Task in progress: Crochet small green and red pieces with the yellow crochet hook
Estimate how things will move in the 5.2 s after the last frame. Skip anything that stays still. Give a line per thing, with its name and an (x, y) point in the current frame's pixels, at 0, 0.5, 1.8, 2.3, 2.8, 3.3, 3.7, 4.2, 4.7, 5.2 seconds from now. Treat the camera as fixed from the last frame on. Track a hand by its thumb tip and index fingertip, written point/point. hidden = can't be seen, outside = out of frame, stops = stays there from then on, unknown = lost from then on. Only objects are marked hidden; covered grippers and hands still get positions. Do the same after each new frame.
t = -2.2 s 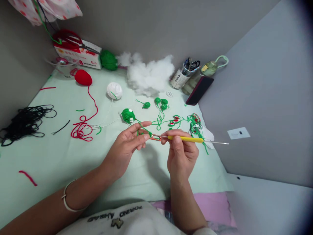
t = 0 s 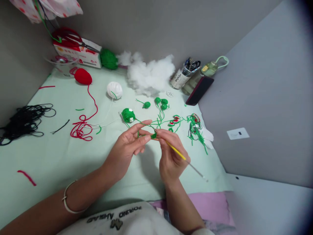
yellow crochet hook: (177, 151) (180, 132) (182, 141) (161, 162) (181, 142) (173, 146) (182, 133) (186, 138) (157, 165) (182, 143)
left hand: (153, 134)/(153, 122) (152, 134)/(154, 126) (154, 138)/(158, 128) (155, 136)/(157, 126) (156, 138)/(157, 127) (155, 137)/(152, 120) (154, 137)/(155, 126) (152, 137)/(155, 127) (152, 136)/(153, 125) (154, 139)/(158, 129)
right hand: (160, 139)/(157, 134) (173, 130)/(165, 133) (167, 136)/(160, 135) (155, 143)/(149, 137) (160, 138)/(154, 134) (161, 137)/(155, 134) (173, 131)/(165, 131) (174, 136)/(164, 136) (153, 147)/(145, 141) (165, 138)/(158, 137)

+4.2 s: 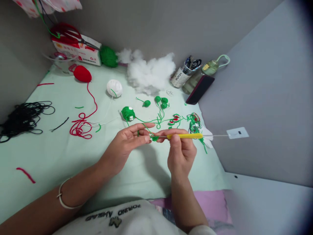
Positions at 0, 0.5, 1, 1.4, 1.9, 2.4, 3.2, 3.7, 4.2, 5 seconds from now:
yellow crochet hook: (186, 136) (157, 163) (182, 141) (162, 164) (182, 141) (182, 140) (187, 133) (189, 145) (159, 164) (162, 164)
left hand: (152, 135)/(155, 125) (152, 134)/(153, 123) (154, 137)/(159, 127) (155, 134)/(157, 127) (154, 136)/(156, 124) (153, 134)/(153, 118) (153, 135)/(155, 124) (152, 136)/(153, 126) (152, 135)/(154, 123) (155, 135)/(156, 126)
right hand: (174, 134)/(165, 134) (153, 145)/(146, 139) (166, 136)/(159, 135) (155, 144)/(149, 139) (162, 137)/(156, 135) (166, 135)/(159, 133) (178, 133)/(169, 134) (172, 141)/(165, 137) (154, 146)/(147, 140) (156, 144)/(149, 139)

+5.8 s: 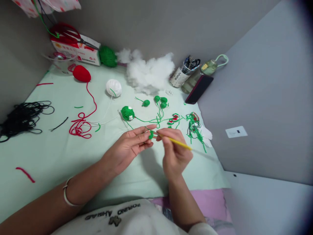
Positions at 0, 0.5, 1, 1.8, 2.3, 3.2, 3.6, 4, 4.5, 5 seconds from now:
yellow crochet hook: (179, 143) (177, 146) (179, 137) (179, 144) (176, 147) (182, 132) (183, 150) (179, 152) (172, 151) (179, 141)
left hand: (152, 132)/(156, 126) (156, 137)/(150, 117) (155, 136)/(155, 119) (155, 133)/(155, 119) (154, 136)/(154, 119) (154, 136)/(157, 125) (152, 137)/(151, 121) (151, 134)/(154, 123) (154, 134)/(155, 122) (154, 134)/(153, 119)
right hand: (164, 137)/(159, 132) (159, 137)/(155, 132) (167, 133)/(163, 132) (165, 137)/(159, 135) (159, 138)/(154, 134) (175, 130)/(166, 132) (166, 143)/(159, 138) (161, 142)/(154, 138) (157, 140)/(151, 136) (163, 137)/(158, 134)

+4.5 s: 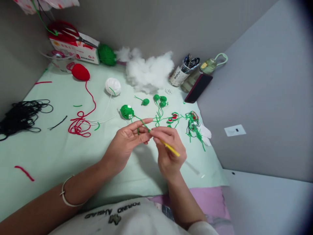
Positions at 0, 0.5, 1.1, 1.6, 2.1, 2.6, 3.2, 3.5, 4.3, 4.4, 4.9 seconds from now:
yellow crochet hook: (171, 149) (178, 139) (167, 153) (182, 130) (181, 131) (181, 129) (185, 139) (159, 159) (175, 147) (183, 139) (157, 158)
right hand: (156, 138)/(150, 134) (162, 135)/(157, 132) (156, 137)/(150, 133) (172, 129)/(164, 130) (171, 129)/(163, 129) (173, 128)/(165, 130) (168, 137)/(161, 135) (155, 141)/(148, 136) (160, 138)/(155, 134) (168, 135)/(163, 132) (154, 140)/(148, 134)

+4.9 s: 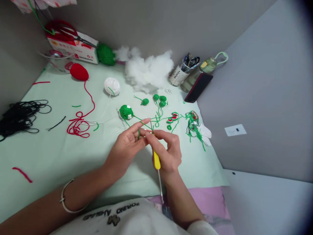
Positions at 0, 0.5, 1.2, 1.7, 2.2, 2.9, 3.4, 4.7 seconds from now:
yellow crochet hook: (156, 159) (177, 136) (167, 153) (183, 134) (186, 152) (186, 140) (186, 135) (178, 135)
right hand: (154, 140)/(148, 135) (163, 135)/(160, 133) (155, 139)/(149, 134) (173, 132)/(165, 133) (166, 145)/(158, 141) (169, 137)/(162, 136) (172, 134)/(165, 135) (164, 133)/(158, 131)

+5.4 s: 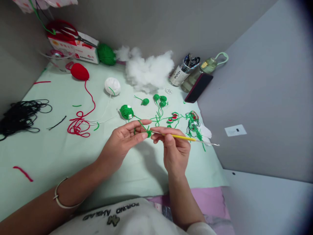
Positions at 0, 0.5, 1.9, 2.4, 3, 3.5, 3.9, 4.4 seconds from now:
yellow crochet hook: (182, 137) (182, 147) (184, 140) (177, 152) (183, 131) (174, 163) (187, 142) (184, 145)
left hand: (150, 132)/(151, 122) (150, 132)/(152, 123) (155, 137)/(148, 115) (153, 136)/(145, 114) (149, 134)/(149, 117) (150, 137)/(147, 117) (149, 133)/(150, 120) (150, 131)/(153, 123)
right hand: (167, 134)/(161, 132) (167, 138)/(161, 136) (169, 135)/(161, 133) (160, 138)/(156, 133) (173, 130)/(165, 132) (156, 146)/(150, 141) (169, 138)/(161, 136) (165, 138)/(160, 134)

